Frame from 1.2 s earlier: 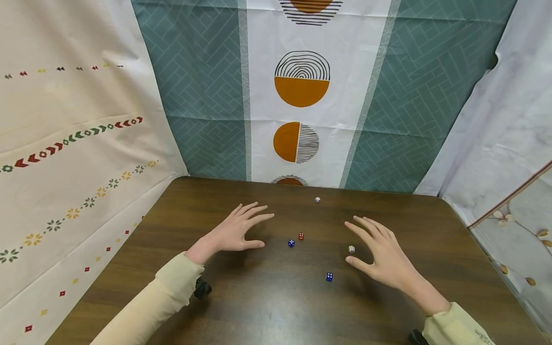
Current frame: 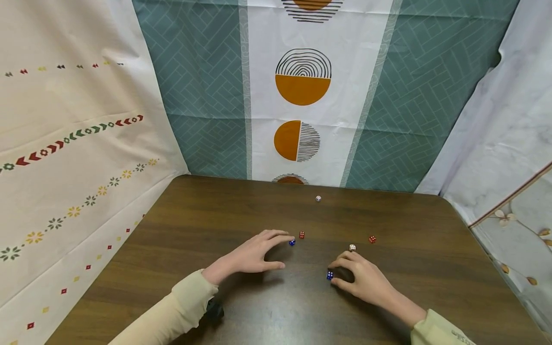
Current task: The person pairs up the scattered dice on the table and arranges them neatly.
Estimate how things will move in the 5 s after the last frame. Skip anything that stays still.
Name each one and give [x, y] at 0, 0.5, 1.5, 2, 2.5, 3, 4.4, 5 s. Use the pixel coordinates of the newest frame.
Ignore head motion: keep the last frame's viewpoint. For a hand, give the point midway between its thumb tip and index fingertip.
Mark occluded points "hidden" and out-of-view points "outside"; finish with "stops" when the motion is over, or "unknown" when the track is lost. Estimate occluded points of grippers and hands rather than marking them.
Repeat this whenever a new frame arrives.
blue die: [329, 275] [329, 276] [316, 275] stops
left hand: [287, 252] [291, 258] [304, 273] [309, 276] [309, 277] [309, 277] [290, 241] [291, 252]
right hand: [328, 277] [328, 279] [314, 278] stops

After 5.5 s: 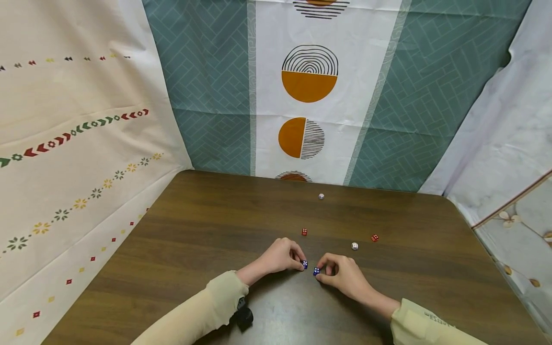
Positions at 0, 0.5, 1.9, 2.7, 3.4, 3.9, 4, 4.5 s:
left hand: [302, 267] [307, 272] [307, 273] [308, 273] [299, 240] [301, 231] stops

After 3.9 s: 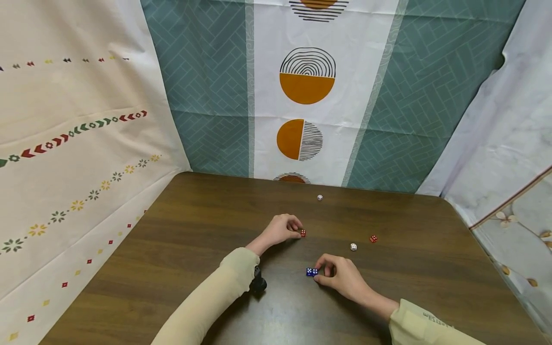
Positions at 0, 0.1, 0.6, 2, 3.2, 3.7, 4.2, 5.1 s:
red die: [303, 233] [303, 233] [304, 233] [308, 255] stops
left hand: [299, 232] [300, 233] [302, 235] [306, 257] stops
right hand: [313, 276] [313, 276] [313, 276] [313, 276] [313, 276] [313, 275] [313, 276] [321, 265]

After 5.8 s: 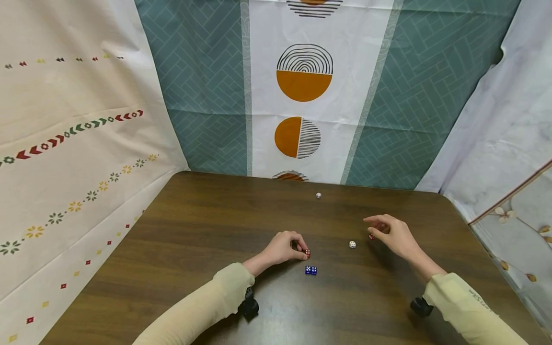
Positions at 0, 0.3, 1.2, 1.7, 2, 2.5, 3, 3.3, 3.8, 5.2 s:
red die: [371, 237] [371, 237] [368, 242] [360, 250] [351, 252] [337, 252] [325, 252] [320, 252] [316, 252] [313, 253]
white die: [352, 244] [352, 244] [352, 244] [352, 244] [350, 244] [344, 240] [341, 239] [340, 238] stops
right hand: [365, 226] [373, 230] [366, 242] [357, 251] [350, 254] [335, 254] [323, 254] [318, 254] [312, 255] [310, 254]

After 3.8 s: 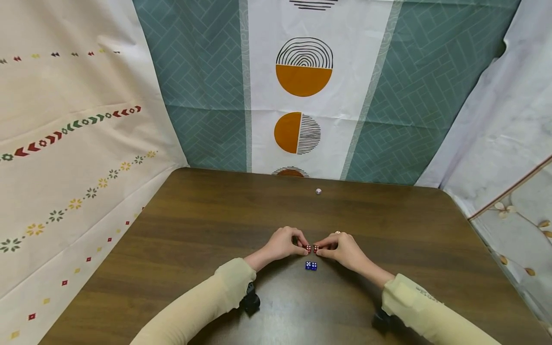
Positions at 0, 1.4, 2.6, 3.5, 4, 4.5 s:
right hand: [312, 251] [310, 250] [310, 250] [335, 231] [336, 234] [335, 235]

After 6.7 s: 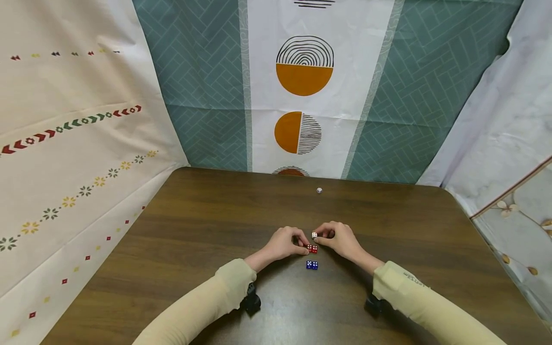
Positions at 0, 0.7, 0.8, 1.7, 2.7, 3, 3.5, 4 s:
white die: [319, 190] [319, 190] [319, 190] [319, 190] [319, 190] [321, 190] [310, 198] [302, 206]
left hand: [306, 250] [306, 250] [306, 250] [306, 248] [322, 193] [322, 196] [311, 202] [302, 208]

